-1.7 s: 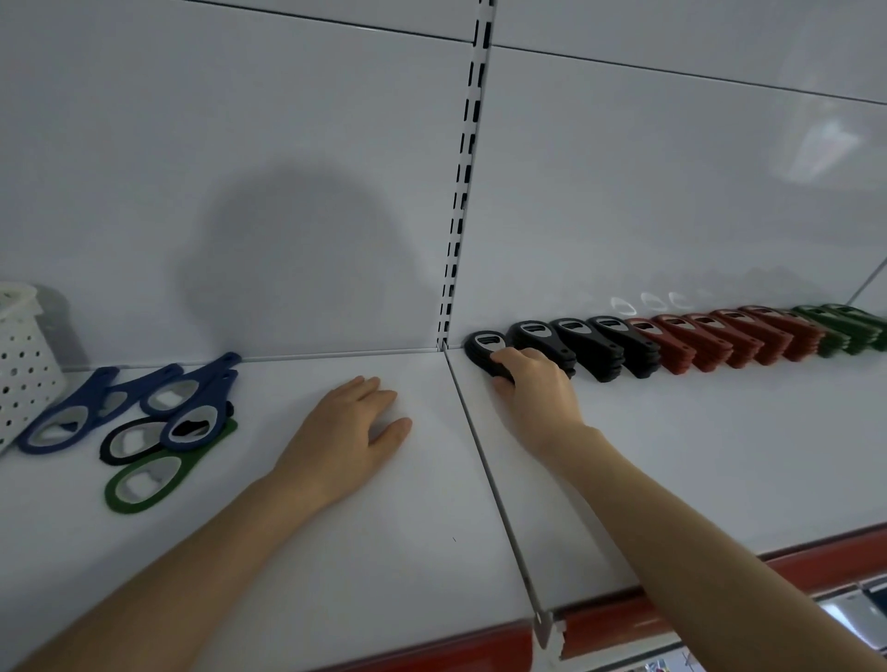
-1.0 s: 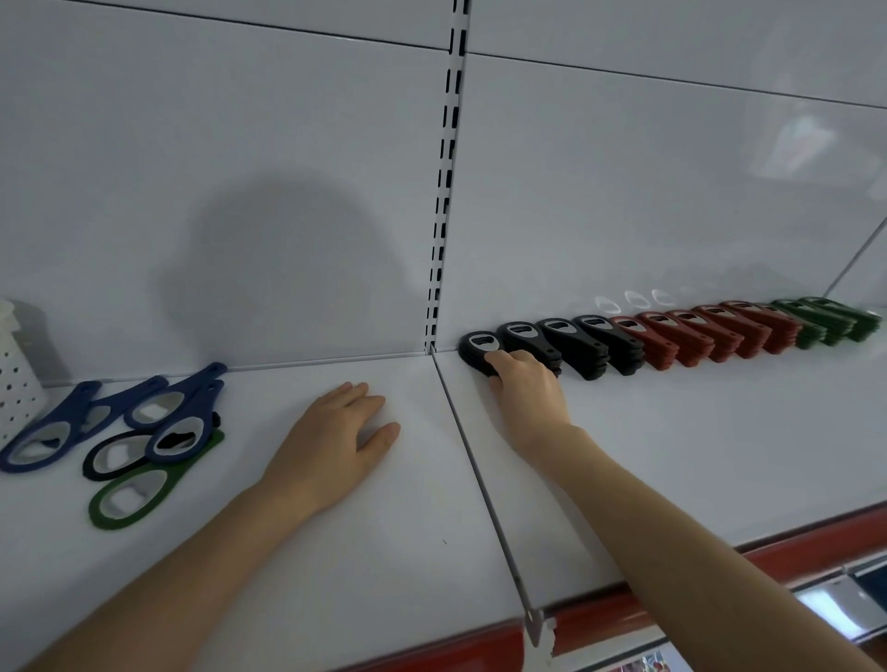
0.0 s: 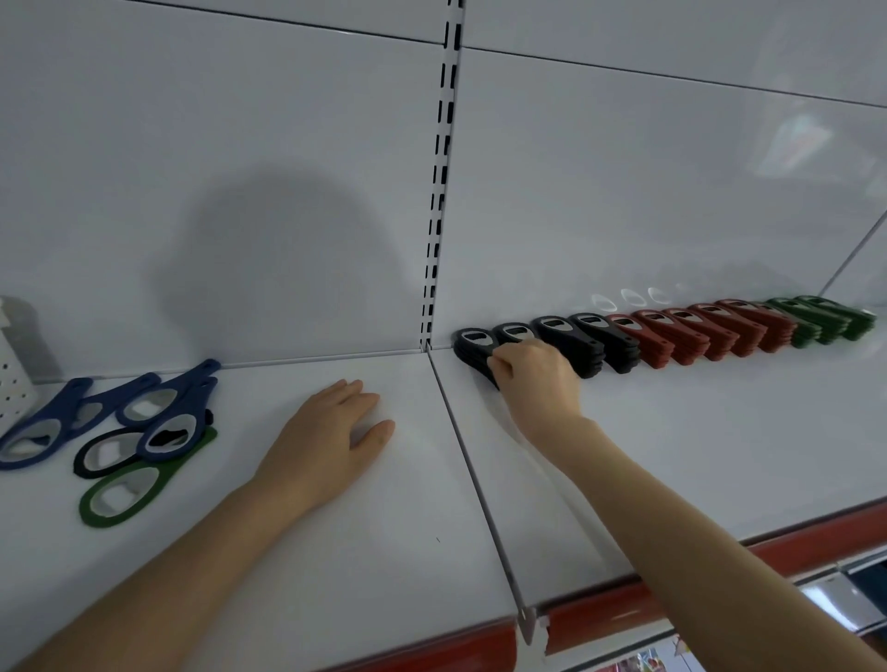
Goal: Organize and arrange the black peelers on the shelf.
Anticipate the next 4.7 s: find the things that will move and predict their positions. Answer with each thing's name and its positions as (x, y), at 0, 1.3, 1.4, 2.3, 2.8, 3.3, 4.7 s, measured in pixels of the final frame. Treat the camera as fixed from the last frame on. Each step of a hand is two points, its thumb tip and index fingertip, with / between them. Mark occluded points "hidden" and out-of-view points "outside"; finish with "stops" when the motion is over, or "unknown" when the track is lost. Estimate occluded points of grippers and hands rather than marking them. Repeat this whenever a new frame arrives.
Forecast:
stack of black bottle openers: (475, 352) (479, 352) (478, 352) (480, 353) (454, 359) stops
blue bottle opener: (177, 425) (177, 425) (177, 425) (177, 425) (177, 425) (137, 378) (6, 470)
black bottle opener: (115, 450) (115, 450) (115, 450) (115, 450) (115, 450) (115, 450) (3, 461)
left hand: (389, 413)/(379, 376) (388, 412)/(378, 377) (389, 413)/(379, 378) (363, 415)/(352, 402) (42, 539)/(49, 532) (40, 458)/(50, 432) outside/(13, 383)
right hand: (500, 348)/(505, 369) (503, 373)/(498, 355) (498, 372)/(497, 356) (457, 334)/(458, 339) (192, 393)/(175, 403) (177, 383)/(177, 389) (79, 428)/(62, 435)

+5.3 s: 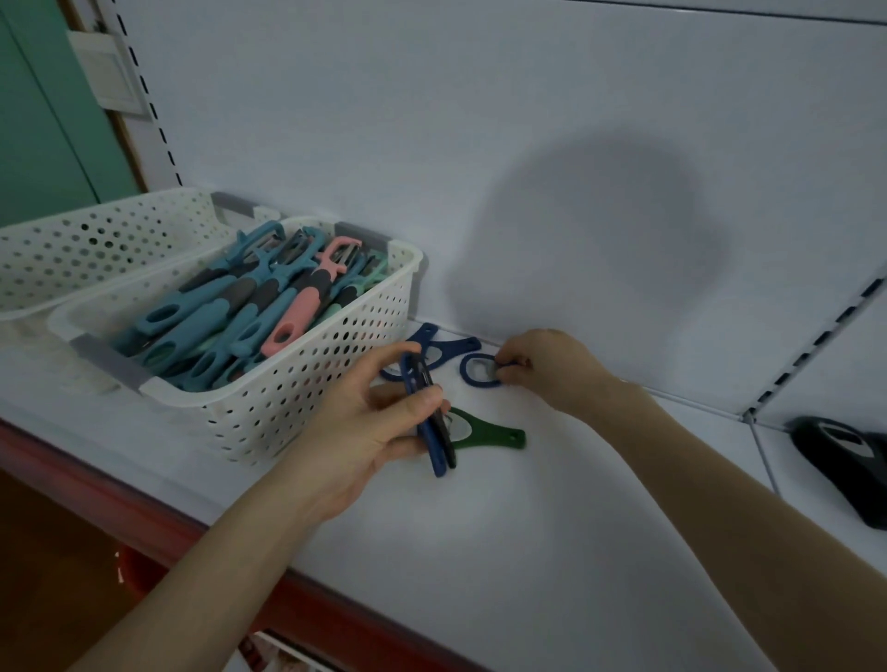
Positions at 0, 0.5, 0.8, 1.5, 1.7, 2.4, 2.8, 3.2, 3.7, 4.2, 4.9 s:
blue bottle opener: (423, 413) (446, 392) (396, 416) (433, 389) (417, 396) hidden hidden hidden hidden hidden hidden
blue bottle opener: (484, 370) (449, 382) (405, 394) (436, 385) (422, 391) hidden hidden hidden hidden hidden hidden
blue bottle opener: (450, 349) (450, 349) (447, 350) (441, 381) (427, 387) hidden hidden hidden hidden hidden hidden
blue bottle opener: (417, 339) (417, 339) (417, 339) (417, 339) (446, 375) (423, 392) (438, 382) (447, 373) (507, 379) (688, 438) (759, 430)
black bottle opener: (437, 416) (479, 444) (479, 444) (479, 444) (479, 444) (479, 444) (479, 444) (479, 444) (479, 444) (505, 431) (621, 474)
green bottle opener: (478, 432) (478, 432) (478, 432) (478, 432) (478, 432) (478, 432) (478, 432) (478, 432) (478, 432) (522, 454) (592, 488)
left hand: (440, 397)/(436, 345) (457, 395)/(454, 329) (404, 396)/(407, 342) (437, 371)/(426, 324) (422, 372)/(418, 330) (427, 360)/(428, 330) (423, 334)/(438, 314) (424, 335)/(438, 302) (458, 372)/(466, 335) (505, 431)/(513, 405) (624, 433)/(620, 433)
right hand: (495, 364)/(493, 357) (451, 379)/(446, 387) (453, 341)/(450, 329) (472, 405)/(459, 404) (466, 362)/(446, 353) (461, 416)/(441, 400) (453, 421)/(445, 390) (472, 404)/(456, 376) (537, 405)/(523, 402) (717, 471)/(721, 480) (803, 471)/(787, 466)

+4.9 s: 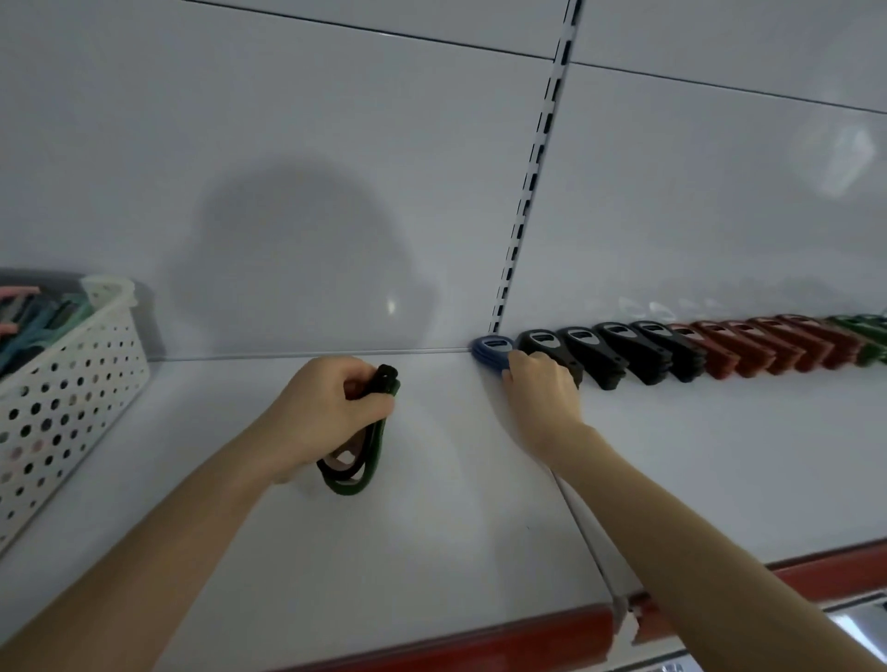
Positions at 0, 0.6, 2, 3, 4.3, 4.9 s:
black bottle opener: (358, 431) (372, 433) (374, 436) (452, 384) (671, 367) (602, 333)
green bottle opener: (369, 452) (384, 454) (386, 457) (523, 389) (809, 376) (786, 345)
left hand: (390, 394)/(389, 396) (396, 399)/(401, 394) (400, 403)/(405, 393) (444, 337)/(435, 343) (687, 384)/(677, 379) (613, 339)/(609, 331)
right hand: (524, 372)/(517, 372) (512, 371)/(518, 364) (529, 382)/(524, 372) (484, 394)/(493, 377) (768, 361)/(744, 365) (752, 366)/(738, 353)

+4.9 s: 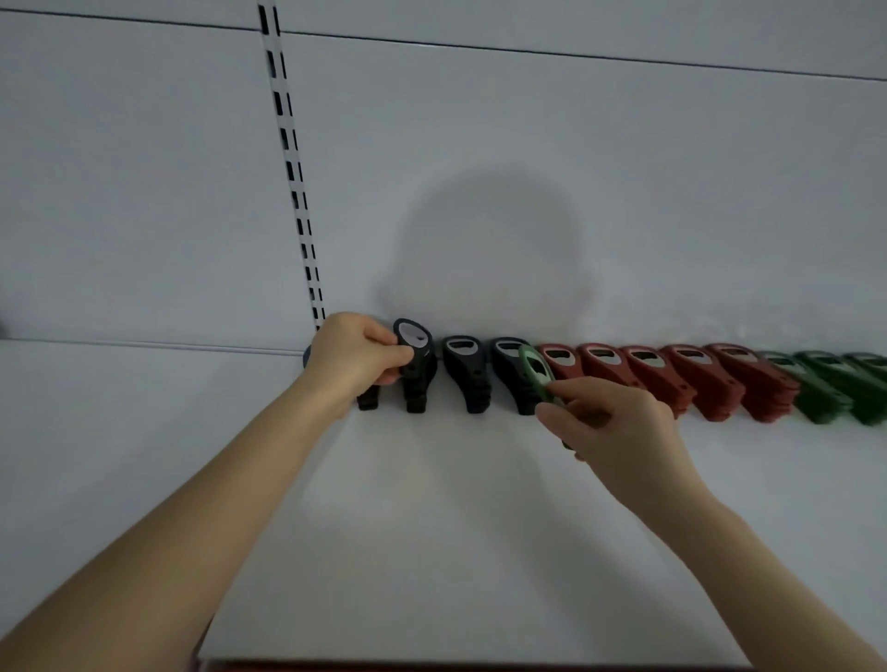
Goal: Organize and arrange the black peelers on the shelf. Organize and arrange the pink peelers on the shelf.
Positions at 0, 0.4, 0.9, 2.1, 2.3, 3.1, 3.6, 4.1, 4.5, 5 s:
green bottle opener: (541, 378) (524, 378) (517, 377) (593, 378) (713, 397) (848, 368) (834, 378) (861, 386) (861, 386) hidden
left hand: (409, 353)/(403, 344) (409, 352)/(412, 356) (434, 361)/(419, 361) (499, 384)/(477, 395) (611, 435)/(577, 444) (795, 502)/(774, 497) (806, 498)/(772, 477) (802, 494)/(771, 491) (580, 459)/(547, 445) outside
right hand: (540, 402)/(536, 384) (525, 401)/(521, 393) (521, 405)/(518, 396) (591, 406)/(590, 393) (703, 421)/(699, 421) (833, 368)/(835, 386) (815, 380)/(830, 393) (839, 360)/(822, 357) (617, 351)/(594, 320) outside

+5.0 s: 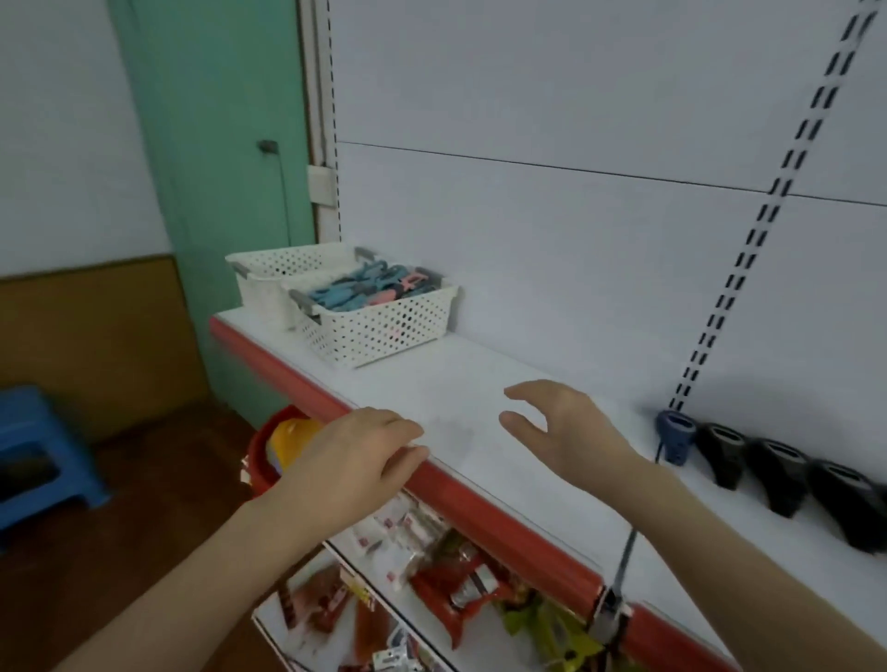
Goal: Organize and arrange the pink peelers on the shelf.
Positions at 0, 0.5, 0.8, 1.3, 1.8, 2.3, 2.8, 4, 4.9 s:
white perforated basket with grey handles: (374, 319) (374, 319) (381, 341) (383, 341) (407, 330) (402, 333) (389, 319) (395, 294) (402, 299)
pile of blue, pink and mint peelers: (374, 287) (374, 287) (361, 297) (369, 304) (400, 315) (405, 329) (423, 382) (434, 393) (438, 417)
left hand: (425, 447)/(415, 451) (309, 299)/(300, 296) (315, 288)/(285, 286) (320, 297)/(307, 274) (356, 311)/(337, 262) (355, 326)/(339, 274) (339, 327)/(341, 287) (335, 323)/(345, 299) (331, 336)/(331, 317)
right hand: (498, 407)/(496, 379) (405, 303)/(416, 294) (389, 275)/(405, 267) (404, 288)/(421, 267) (449, 266)/(464, 253) (459, 257)/(465, 243) (451, 251)/(460, 248) (482, 251)/(478, 253) (494, 273)/(491, 276)

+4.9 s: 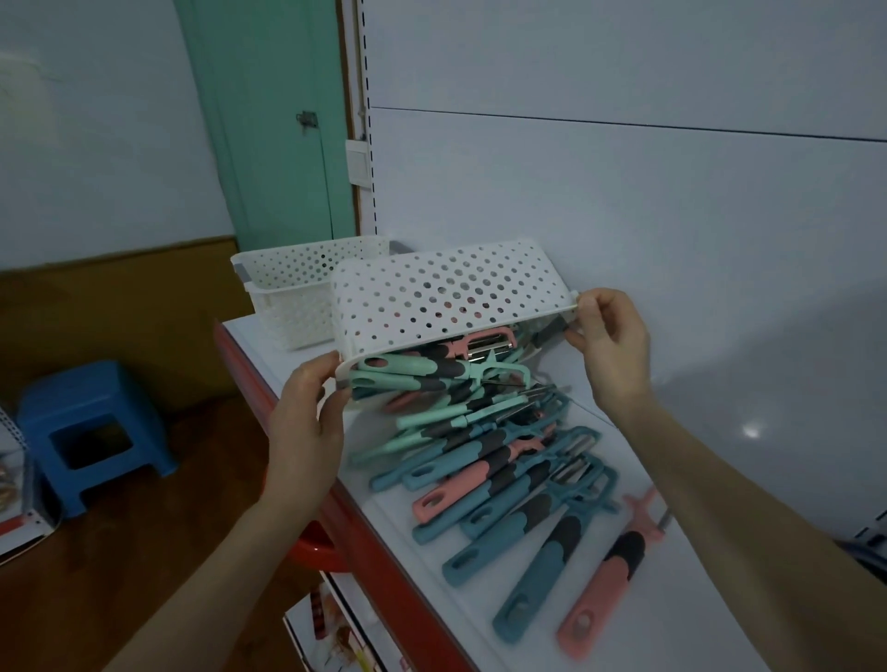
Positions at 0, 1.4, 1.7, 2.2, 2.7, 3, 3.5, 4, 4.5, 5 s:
white perforated basket with grey handles: (455, 308) (423, 274) (415, 262) (405, 252) (345, 198) (333, 224) (338, 237) (335, 263) (323, 274) (323, 274)
left hand: (339, 388)/(342, 358) (318, 352)/(317, 329) (310, 326)/(302, 303) (270, 266)/(253, 237) (215, 177)/(212, 141) (220, 196)/(217, 168) (230, 224)/(223, 198) (228, 232)/(248, 224) (269, 279)/(273, 267) (364, 383)/(371, 380)
right hand: (584, 298)/(579, 304) (546, 245)/(542, 255) (536, 223)/(529, 214) (504, 246)/(504, 242) (445, 155)/(451, 141) (426, 167)/(419, 166) (422, 181)/(415, 185) (415, 201)/(410, 218) (413, 227)/(419, 231) (454, 325)/(459, 330)

